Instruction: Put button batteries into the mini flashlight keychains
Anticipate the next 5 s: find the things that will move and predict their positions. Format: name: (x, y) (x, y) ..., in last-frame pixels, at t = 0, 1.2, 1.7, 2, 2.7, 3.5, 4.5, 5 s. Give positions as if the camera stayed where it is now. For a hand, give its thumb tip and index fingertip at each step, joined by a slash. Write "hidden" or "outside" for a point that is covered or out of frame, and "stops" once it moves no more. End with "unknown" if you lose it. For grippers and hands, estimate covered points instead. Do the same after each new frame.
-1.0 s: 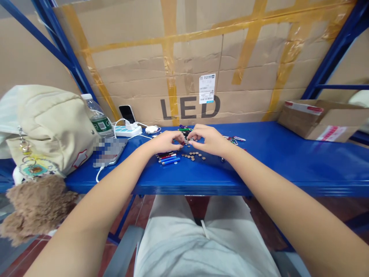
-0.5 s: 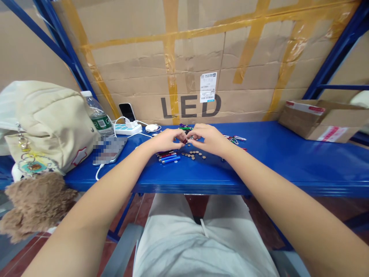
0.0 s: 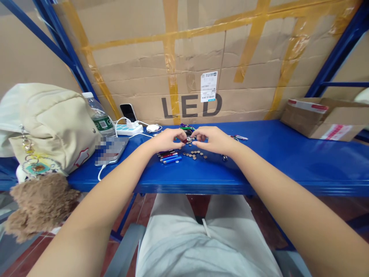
red mini flashlight: (184, 141) (190, 141) (193, 136) (199, 126) (194, 137) (183, 129) (184, 132) (185, 137)
button battery: hidden hidden hidden hidden hidden hidden (194, 130) (189, 136)
left hand: (182, 145)/(185, 141) (186, 141)/(191, 138) (190, 138)/(194, 134) (188, 134)/(190, 128) (191, 138)/(193, 136) (181, 132)/(178, 130) (184, 138)/(188, 136) (186, 141)/(190, 137)
right hand: (195, 143)/(191, 139) (199, 144)/(196, 145) (191, 142)/(194, 145) (196, 132)/(200, 136) (193, 140)/(195, 140) (199, 141)/(198, 143) (195, 130)/(194, 132) (191, 135)/(191, 137)

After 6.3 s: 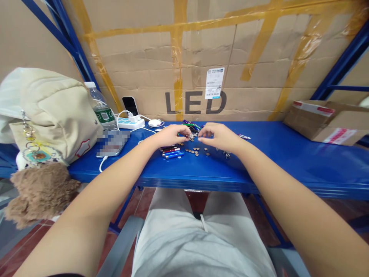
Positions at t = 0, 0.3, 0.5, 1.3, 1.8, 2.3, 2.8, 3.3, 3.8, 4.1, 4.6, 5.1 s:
red mini flashlight: (189, 136) (189, 137) (190, 137) (175, 122) (179, 127) (188, 135) stops
button battery: hidden hidden hidden (179, 143) (191, 133) (193, 134) (193, 134) hidden hidden hidden hidden hidden
button battery: hidden hidden hidden hidden hidden hidden hidden (206, 148) (204, 149) (195, 135) (195, 134) (191, 136)
left hand: (188, 139)/(190, 137) (188, 141)/(191, 139) (190, 141)/(193, 138) (175, 128)/(176, 124) (178, 133)/(181, 131) (187, 140)/(191, 138) (187, 141)/(191, 138) (188, 140)/(189, 137) (188, 140)/(189, 137) (187, 141)/(189, 139) (188, 141)/(191, 138) (188, 141)/(192, 138)
right hand: (201, 139)/(199, 139) (196, 136)/(194, 135) (195, 136)/(192, 134) (179, 143)/(180, 144) (191, 135)/(192, 137) (194, 134)/(196, 136) (193, 132)/(195, 134) (207, 148)/(207, 148) (206, 149)/(206, 150) (197, 134)/(197, 134) (197, 133)/(196, 132) (194, 135)/(192, 132)

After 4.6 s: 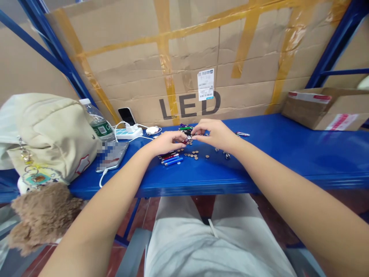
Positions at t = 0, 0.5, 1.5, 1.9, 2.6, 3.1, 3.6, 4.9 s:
red mini flashlight: (185, 141) (186, 141) (184, 141) (185, 142) (187, 137) (189, 137) (188, 132) (187, 131)
silver flashlight end cap: hidden hidden (216, 148) (214, 145) (194, 136) (194, 137) (194, 131) (195, 129)
left hand: (185, 146)/(188, 142) (185, 146)/(189, 142) (185, 146)/(188, 141) (186, 146)/(188, 142) (188, 140)/(192, 139) (189, 139)/(192, 136) (188, 132)/(191, 131) (191, 132)/(194, 129)
right hand: (193, 137)/(192, 136) (190, 140)/(188, 137) (218, 152)/(224, 149) (214, 146)/(219, 146) (195, 136)/(198, 137) (195, 139)/(198, 139) (195, 129)/(202, 137) (197, 118)/(201, 136)

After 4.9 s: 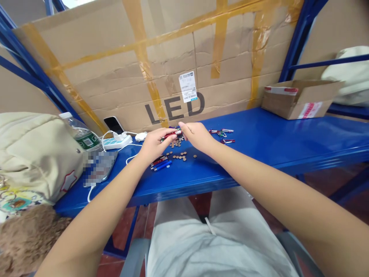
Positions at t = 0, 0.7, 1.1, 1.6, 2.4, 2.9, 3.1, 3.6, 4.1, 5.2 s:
red mini flashlight: (172, 135) (169, 134) (171, 136) (167, 135) (168, 137) (170, 138) (171, 141) (173, 141) (171, 140) (185, 143)
silver flashlight end cap: (179, 132) (173, 133) (177, 136) (172, 133) (175, 134) (177, 135) (179, 138) (180, 139) (179, 137) (192, 140)
carabiner keychain clip: hidden (212, 132) (214, 132) (200, 120) (178, 134) (180, 133) (182, 132) (182, 134) (181, 134) hidden
left hand: (176, 136)/(179, 132) (170, 136)/(173, 135) (172, 138)/(175, 137) (171, 136)/(174, 136) (176, 136)/(170, 143) (178, 139)/(175, 145) (179, 141)/(177, 146) (179, 142)/(177, 147) (177, 140)/(175, 141) (150, 145)/(151, 145)
right hand: (179, 121)/(186, 138) (214, 133)/(213, 131) (215, 132)/(216, 129) (202, 122)/(202, 125) (178, 141)/(181, 140) (182, 135)/(185, 136) (182, 133)/(186, 135) (182, 138)/(185, 141) (181, 136)/(184, 142) (194, 137)/(196, 140)

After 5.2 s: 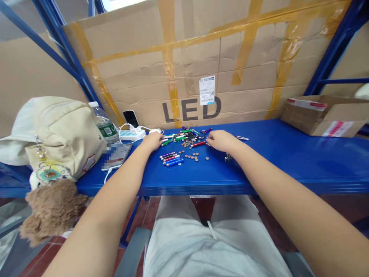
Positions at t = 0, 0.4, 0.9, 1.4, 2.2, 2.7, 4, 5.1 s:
red mini flashlight: (198, 144) (195, 145) (195, 145) (195, 145) (195, 145) (195, 145) (200, 148) (203, 150)
silver mini flashlight: (161, 138) (170, 129) (181, 136) (191, 140) (189, 140) (189, 142) (186, 138) (188, 140)
silver flashlight end cap: (205, 142) hidden hidden hidden hidden hidden (208, 148) (210, 148)
button battery: (207, 158) (207, 158) (202, 153) (195, 140) hidden hidden hidden hidden
button battery: hidden hidden hidden hidden (197, 154) (192, 139) hidden hidden
left hand: (163, 141)/(164, 141) (170, 133)/(170, 132) (181, 140)/(182, 139) (191, 144)/(192, 143) (187, 143)/(189, 140) (188, 144)/(190, 142) (185, 142)/(186, 140) (185, 143)/(187, 141)
right hand: (207, 140)/(209, 143) (202, 155)/(205, 153) (202, 153)/(203, 152) (195, 140)/(196, 139) (200, 155)/(197, 156) (195, 140)/(194, 139) (202, 145)/(204, 149) (198, 141)/(198, 141)

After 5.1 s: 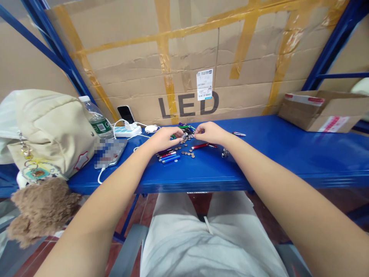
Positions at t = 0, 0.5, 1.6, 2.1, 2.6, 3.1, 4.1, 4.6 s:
silver mini flashlight: (184, 136) (184, 135) (177, 132) (178, 133) (183, 132) (186, 129) (185, 132) (188, 128)
button battery: (193, 135) (186, 134) hidden hidden hidden hidden hidden hidden
left hand: (181, 139)/(183, 138) (183, 139)/(184, 137) (176, 136)/(179, 134) (176, 136)/(178, 134) (182, 135)/(184, 135) (181, 131)/(185, 130) (185, 134)/(188, 133) (183, 130)/(187, 128)
right hand: (195, 137)/(195, 138) (187, 134)/(186, 134) (190, 134)/(188, 135) (186, 127)/(187, 130) (188, 127)/(190, 129) (189, 127)/(194, 129) stops

